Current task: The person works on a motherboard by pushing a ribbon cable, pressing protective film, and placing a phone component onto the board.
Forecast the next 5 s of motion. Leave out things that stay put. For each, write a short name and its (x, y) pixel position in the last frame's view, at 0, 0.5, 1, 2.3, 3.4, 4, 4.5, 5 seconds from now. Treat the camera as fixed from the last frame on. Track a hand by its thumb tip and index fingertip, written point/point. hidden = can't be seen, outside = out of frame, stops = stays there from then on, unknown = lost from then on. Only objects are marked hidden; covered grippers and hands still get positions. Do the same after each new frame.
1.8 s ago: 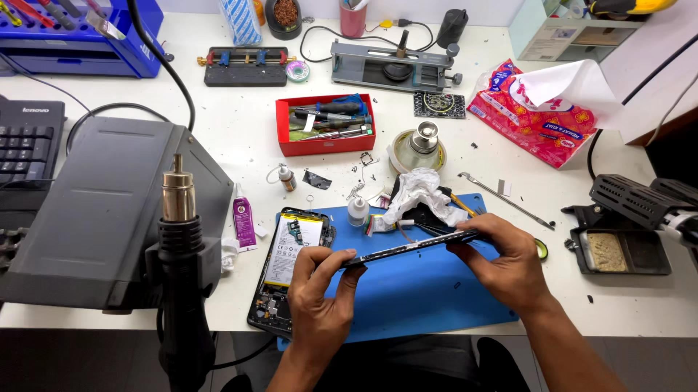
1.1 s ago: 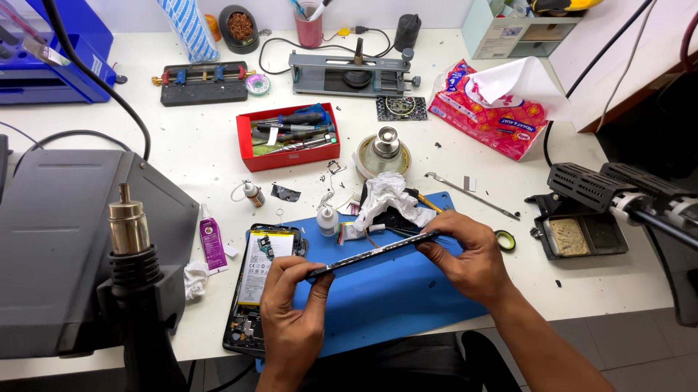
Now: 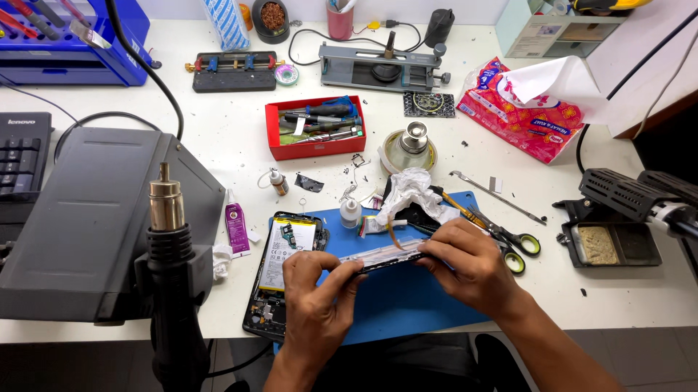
left hand: (362, 273)/(360, 262) (351, 284)/(354, 279) (364, 299)/(354, 276) (351, 276)/(359, 253) (350, 272)/(356, 267) (348, 265)/(348, 268) (366, 266)/(358, 267) (372, 272)/(359, 260)
right hand: (417, 255)/(421, 247) (411, 278)/(415, 274) (401, 284)/(412, 278) (414, 241)/(412, 234) (418, 253)/(419, 242) (417, 255)/(420, 248) (411, 263)/(410, 249) (421, 260)/(412, 240)

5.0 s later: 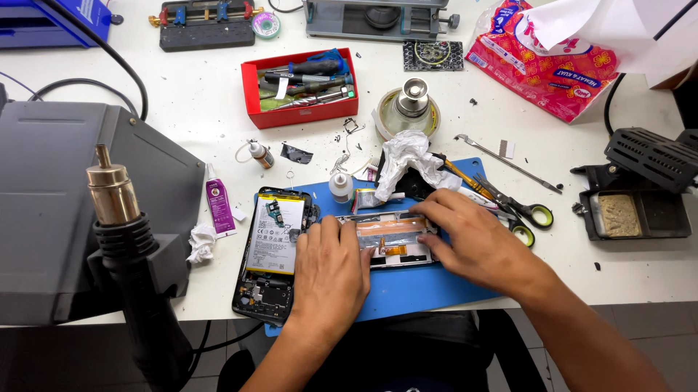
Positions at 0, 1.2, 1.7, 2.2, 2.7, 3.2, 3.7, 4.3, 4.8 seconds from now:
left hand: (368, 248)/(353, 236) (358, 245)/(354, 228) (346, 248)/(350, 238) (364, 242)/(352, 243) (359, 235)/(348, 239) (350, 243)/(356, 244) (366, 238)/(365, 224) (367, 246)/(370, 244) (366, 255)/(364, 255)
right hand: (421, 235)/(411, 213) (425, 245)/(416, 223) (415, 234)/(415, 223) (402, 241)/(400, 226) (400, 242)/(400, 226) (401, 243)/(399, 226) (400, 241)/(393, 222) (397, 240)/(379, 222) (389, 236)/(394, 237)

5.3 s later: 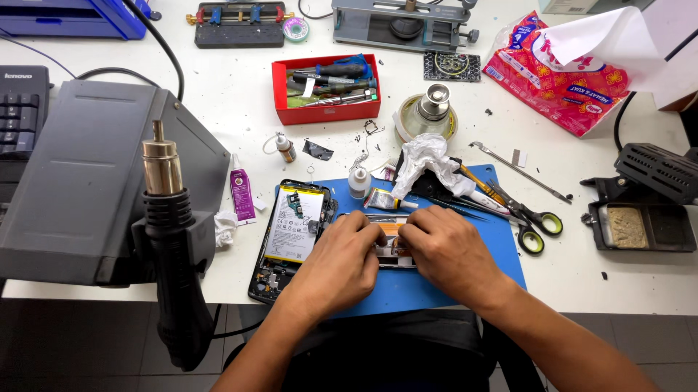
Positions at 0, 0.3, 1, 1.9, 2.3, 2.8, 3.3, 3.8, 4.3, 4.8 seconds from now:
left hand: (373, 248)/(382, 246) (380, 246)/(381, 246) (378, 235)/(378, 241) (380, 254)/(382, 259) (374, 253)/(378, 255) (380, 256)/(371, 257) (374, 259)/(362, 254) (366, 256)/(360, 257) (358, 257)/(370, 237) (366, 258)/(380, 250)
right hand: (406, 234)/(407, 239) (407, 234)/(407, 240) (408, 235)/(411, 242) (405, 234)/(413, 239) (409, 235)/(416, 240) (413, 239)/(424, 243) (408, 249)/(419, 251) (403, 261)/(403, 261) (401, 267)/(398, 267) (403, 267)/(398, 267)

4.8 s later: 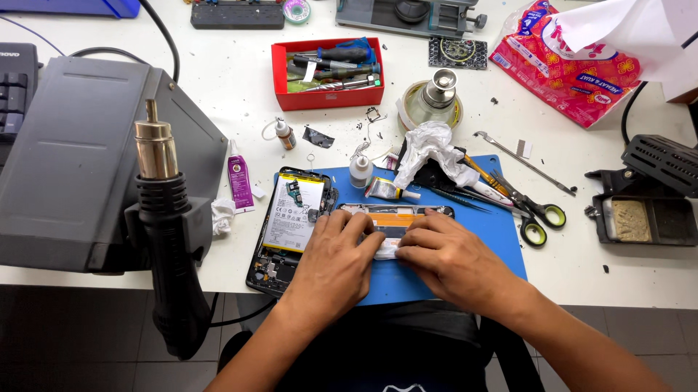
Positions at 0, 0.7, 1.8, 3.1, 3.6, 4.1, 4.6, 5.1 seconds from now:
left hand: (366, 249)/(380, 241) (394, 269)/(382, 255) (396, 269)/(390, 256) (364, 267)/(384, 245) (359, 264)/(382, 242) (350, 257)/(367, 237) (348, 260)/(362, 247) (355, 258)/(359, 253)
right hand: (403, 259)/(398, 258) (435, 246)/(410, 231) (407, 244)/(427, 242) (396, 252)/(412, 249) (384, 247)/(408, 243) (378, 249)/(400, 243) (375, 243)/(397, 241) (377, 250)/(405, 245)

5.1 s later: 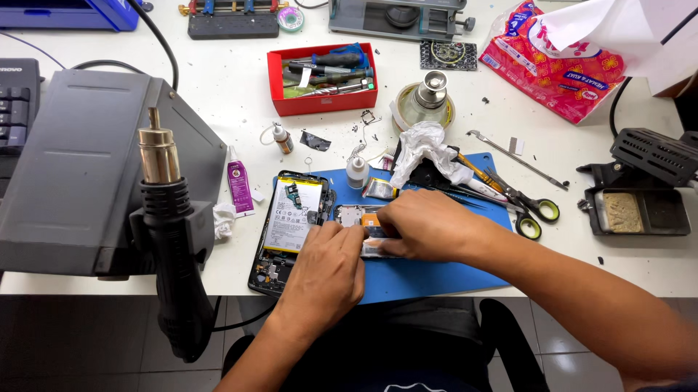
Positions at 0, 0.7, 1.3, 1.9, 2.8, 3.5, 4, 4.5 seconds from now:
left hand: (354, 255)/(359, 250) (351, 261)/(357, 259) (388, 276)/(381, 268) (392, 269)/(383, 266) (398, 272)/(384, 268) (399, 274)/(385, 270) (402, 284)/(387, 271) (403, 285)/(386, 272)
right hand: (376, 247)/(403, 240) (431, 250)/(445, 240) (413, 252)/(403, 244) (411, 214)/(409, 199) (393, 211)/(396, 210) (403, 204)/(405, 214) stops

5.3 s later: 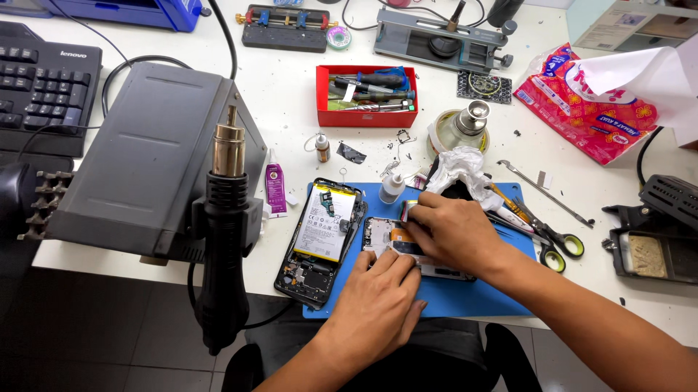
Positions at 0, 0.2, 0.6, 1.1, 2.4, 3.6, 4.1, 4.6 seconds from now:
small green circuit board: (326, 203) (326, 203) (326, 203) (326, 203) (326, 201) (465, 250) (475, 246) (477, 245)
left hand: (424, 304)/(410, 288) (426, 304)/(411, 286) (426, 300)/(415, 276) (428, 303)/(417, 270) (334, 208)/(319, 201) (456, 254)/(454, 241) (463, 248)/(464, 240) (471, 249)/(475, 244)
right hand: (408, 222)/(421, 226) (413, 217)/(417, 221) (420, 229)/(419, 221) (418, 248)/(420, 238) (484, 223)/(473, 219) (468, 261)/(460, 237) (479, 252)/(481, 232) (478, 255)/(483, 238)

